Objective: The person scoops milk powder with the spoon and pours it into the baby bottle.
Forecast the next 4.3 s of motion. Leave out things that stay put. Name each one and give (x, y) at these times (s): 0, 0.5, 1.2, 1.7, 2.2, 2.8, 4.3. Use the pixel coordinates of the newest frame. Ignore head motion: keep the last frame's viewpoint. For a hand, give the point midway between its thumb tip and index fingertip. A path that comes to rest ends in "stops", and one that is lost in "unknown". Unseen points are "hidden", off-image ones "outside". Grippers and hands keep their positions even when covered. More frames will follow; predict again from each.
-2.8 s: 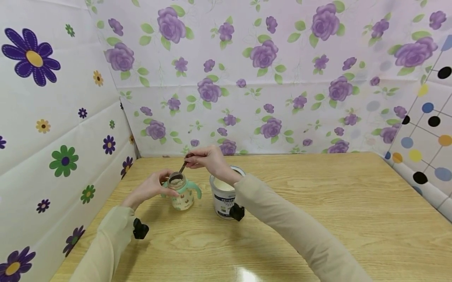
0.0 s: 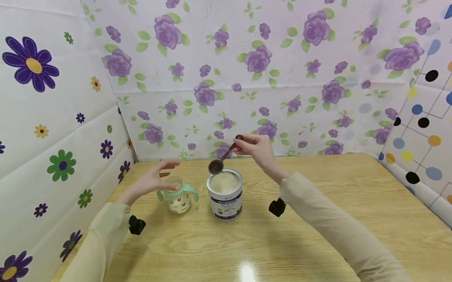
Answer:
dark brown spoon: (225, 155) (229, 163) (229, 168) (227, 170) (226, 171) (219, 178) (224, 183)
right hand: (232, 141) (233, 146) (232, 154) (229, 157) (227, 160) (219, 167) (223, 172)

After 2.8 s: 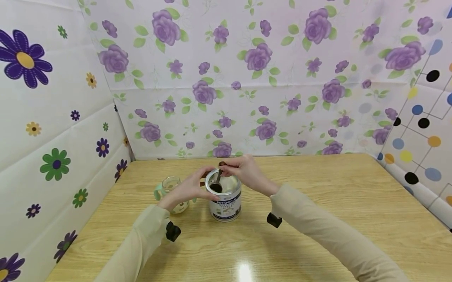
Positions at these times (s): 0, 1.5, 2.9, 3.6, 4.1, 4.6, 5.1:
dark brown spoon: (218, 178) (223, 183) (227, 173) (229, 170) (231, 169) (232, 165) (229, 161)
left hand: (215, 181) (215, 181) (215, 181) (215, 181) (214, 180) (206, 173) (192, 168)
right hand: (218, 167) (222, 172) (233, 157) (236, 154) (238, 152) (241, 150) (240, 145)

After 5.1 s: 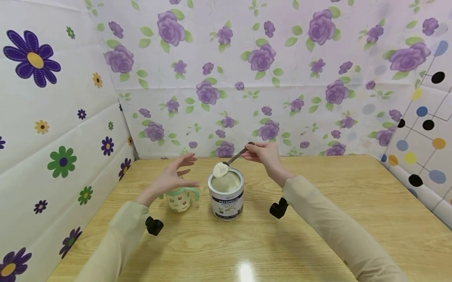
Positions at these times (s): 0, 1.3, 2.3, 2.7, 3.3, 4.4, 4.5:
dark brown spoon: (232, 161) (200, 156) (186, 164) (183, 166) (180, 171) (179, 176) (179, 177)
left hand: (195, 167) (174, 178) (174, 183) stops
right hand: (242, 145) (212, 142) (196, 149) (191, 150) (184, 156) (180, 164) (181, 164)

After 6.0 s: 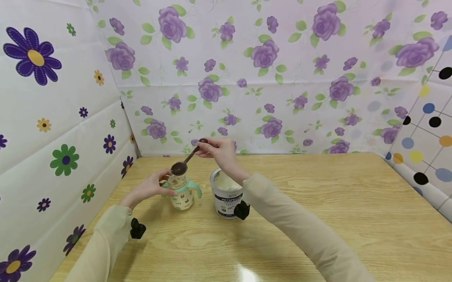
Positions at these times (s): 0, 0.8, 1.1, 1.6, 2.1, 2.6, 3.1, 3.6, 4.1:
dark brown spoon: (188, 158) (213, 151) (221, 151) (229, 156) (235, 163) (235, 167) (234, 172) (234, 176) (232, 180)
left hand: (178, 182) (181, 170) (188, 166) (205, 169) (215, 173) (220, 177) stops
right hand: (197, 143) (222, 135) (228, 135) (233, 140) (235, 149) (231, 158) (230, 163) (229, 167) (228, 168)

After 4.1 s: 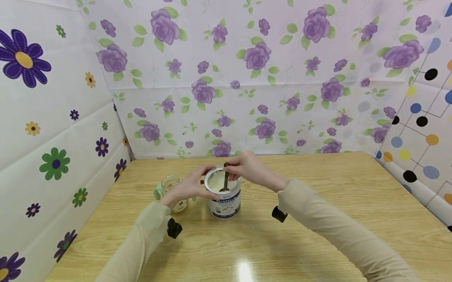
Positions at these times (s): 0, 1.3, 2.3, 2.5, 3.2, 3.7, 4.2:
dark brown spoon: (226, 181) (228, 175) (229, 170) (230, 169) (231, 167) (231, 161) (228, 156)
left hand: (215, 180) (215, 180) (215, 180) (215, 180) (213, 178) (201, 169) (183, 165)
right hand: (222, 169) (231, 159) (234, 153) (235, 152) (238, 150) (240, 145) (237, 140)

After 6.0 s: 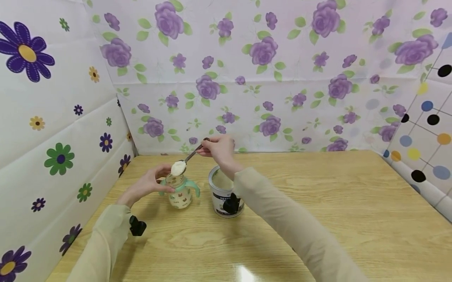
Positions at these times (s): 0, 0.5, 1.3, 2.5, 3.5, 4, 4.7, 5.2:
dark brown spoon: (189, 157) (183, 162) (179, 169) (180, 172) (184, 158) (197, 148) (229, 153) (234, 167)
right hand: (199, 142) (191, 145) (181, 154) (180, 161) (193, 142) (210, 133) (239, 136) (237, 149)

